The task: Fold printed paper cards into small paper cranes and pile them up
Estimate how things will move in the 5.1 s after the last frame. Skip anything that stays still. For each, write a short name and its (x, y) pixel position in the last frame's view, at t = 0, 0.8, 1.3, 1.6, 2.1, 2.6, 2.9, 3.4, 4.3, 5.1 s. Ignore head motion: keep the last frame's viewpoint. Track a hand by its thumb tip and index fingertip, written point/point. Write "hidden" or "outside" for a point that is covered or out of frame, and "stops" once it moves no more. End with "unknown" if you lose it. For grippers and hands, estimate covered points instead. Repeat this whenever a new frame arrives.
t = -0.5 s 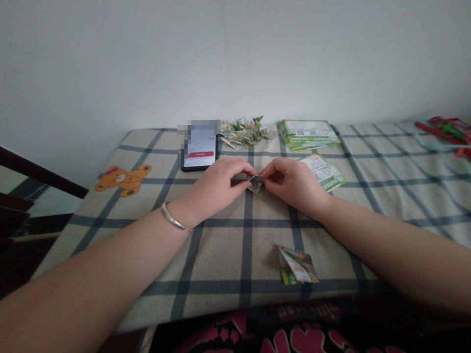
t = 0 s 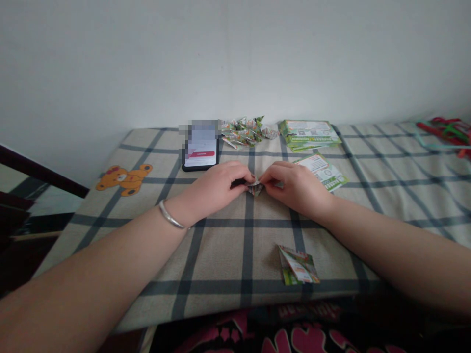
right hand: (268, 184)/(262, 186) (263, 192)/(251, 194) (259, 199)/(257, 199) (266, 197)/(254, 200) (268, 197)/(254, 199) (267, 192)/(261, 193) (263, 191)/(257, 186) (262, 188)/(257, 182) (265, 181)/(265, 184) (265, 183)/(263, 182)

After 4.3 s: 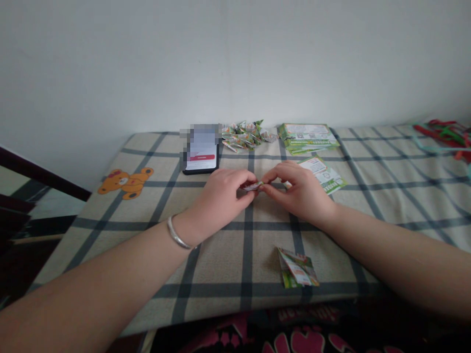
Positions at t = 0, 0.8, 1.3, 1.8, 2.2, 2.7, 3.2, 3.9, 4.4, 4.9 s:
small folded printed paper crane: (255, 186) (256, 184) (257, 187) (256, 192) (256, 192) (256, 191) (256, 187) (256, 184) (257, 180) (260, 177)
left hand: (253, 192)/(255, 188) (256, 191)/(248, 195) (252, 186)/(254, 188) (250, 192)/(253, 195) (249, 192)/(253, 193) (249, 191)/(252, 193) (245, 189)/(250, 190) (251, 185)/(250, 181) (251, 184)/(252, 178) (246, 179)/(249, 171)
right hand: (264, 185)/(264, 188) (264, 187)/(262, 186) (264, 188)/(262, 189) (260, 193)/(259, 194) (263, 193)/(259, 194) (265, 192)/(261, 195) (268, 190)/(264, 191) (265, 190)/(260, 189) (267, 188)/(269, 186) (275, 178)/(279, 173)

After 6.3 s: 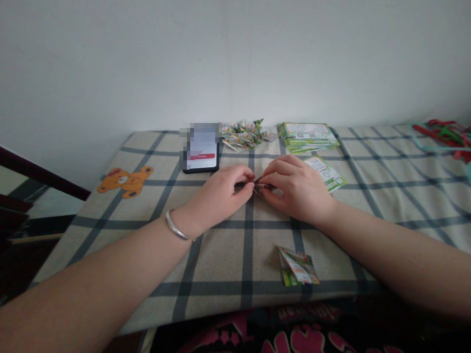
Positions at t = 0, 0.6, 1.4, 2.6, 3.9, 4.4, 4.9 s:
left hand: (252, 184)/(255, 181) (254, 187)/(257, 186) (253, 187)/(256, 189) (256, 190)/(259, 190) (250, 191)/(254, 191) (258, 194)/(253, 194) (251, 185)/(249, 187)
right hand: (262, 188)/(259, 186) (266, 189)/(265, 192) (276, 187)/(271, 187) (272, 191)/(266, 192) (275, 189)/(274, 193) (268, 187)/(270, 185) (269, 190)/(269, 187)

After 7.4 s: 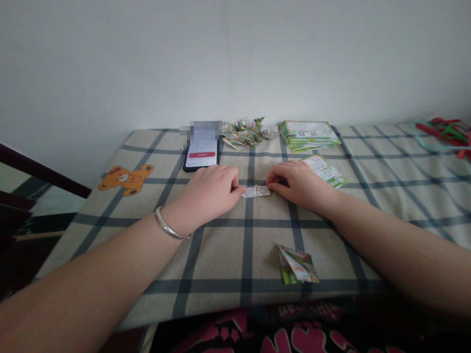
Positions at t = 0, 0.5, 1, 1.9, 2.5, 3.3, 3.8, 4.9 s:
small folded printed paper crane: (256, 191) (256, 191) (256, 190) (255, 188) (269, 161) (272, 140) (269, 136) (265, 136)
green and white printed paper card: (325, 173) (325, 173) (325, 173) (325, 173) (301, 193) (302, 181) stops
left hand: (242, 188)/(232, 190) (239, 186)/(234, 187) (239, 185)/(237, 187) (253, 193)/(248, 187) (242, 182)/(253, 163) unknown
right hand: (273, 185)/(269, 186) (275, 183)/(270, 186) (269, 184)/(269, 186) (265, 195)/(265, 195) (278, 167)/(277, 170) (280, 145)/(281, 148) (275, 140)/(275, 142) (294, 190)/(275, 166)

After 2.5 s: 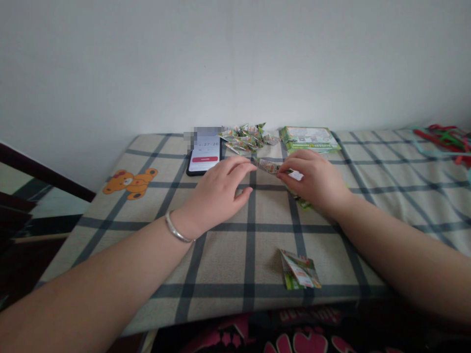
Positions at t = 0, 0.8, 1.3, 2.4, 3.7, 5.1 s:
small folded printed paper crane: (272, 168) (274, 147) (272, 143) stops
green and white printed paper card: (303, 199) (304, 187) (304, 187) (302, 186) (288, 195) (265, 175)
right hand: (281, 173)/(280, 175) (282, 151)/(283, 154) (277, 146)/(277, 148) (296, 195)/(277, 171) (271, 175)/(262, 176) (272, 178)/(266, 177)

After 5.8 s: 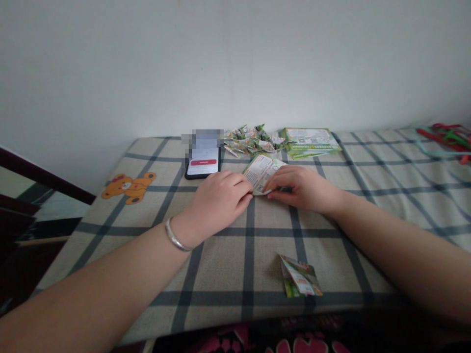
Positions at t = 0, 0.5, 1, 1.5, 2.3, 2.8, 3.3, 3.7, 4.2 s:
green and white printed paper card: (263, 175) (265, 177) (262, 183) (259, 202) (258, 196) stops
left hand: (250, 195)/(249, 194) (249, 195)/(246, 194) (259, 204)/(251, 207) (247, 194)/(254, 185) (252, 194)/(256, 189) (247, 192)/(253, 185) (249, 191)/(254, 186) (248, 192)/(254, 182) (248, 194)/(257, 177)
right hand: (269, 197)/(266, 198) (281, 194)/(277, 193) (274, 205)/(272, 209) (273, 221)/(272, 226) (263, 192)/(272, 193) (263, 183)/(271, 184) (262, 184)/(268, 175) (261, 186)/(268, 176) (260, 189)/(265, 176)

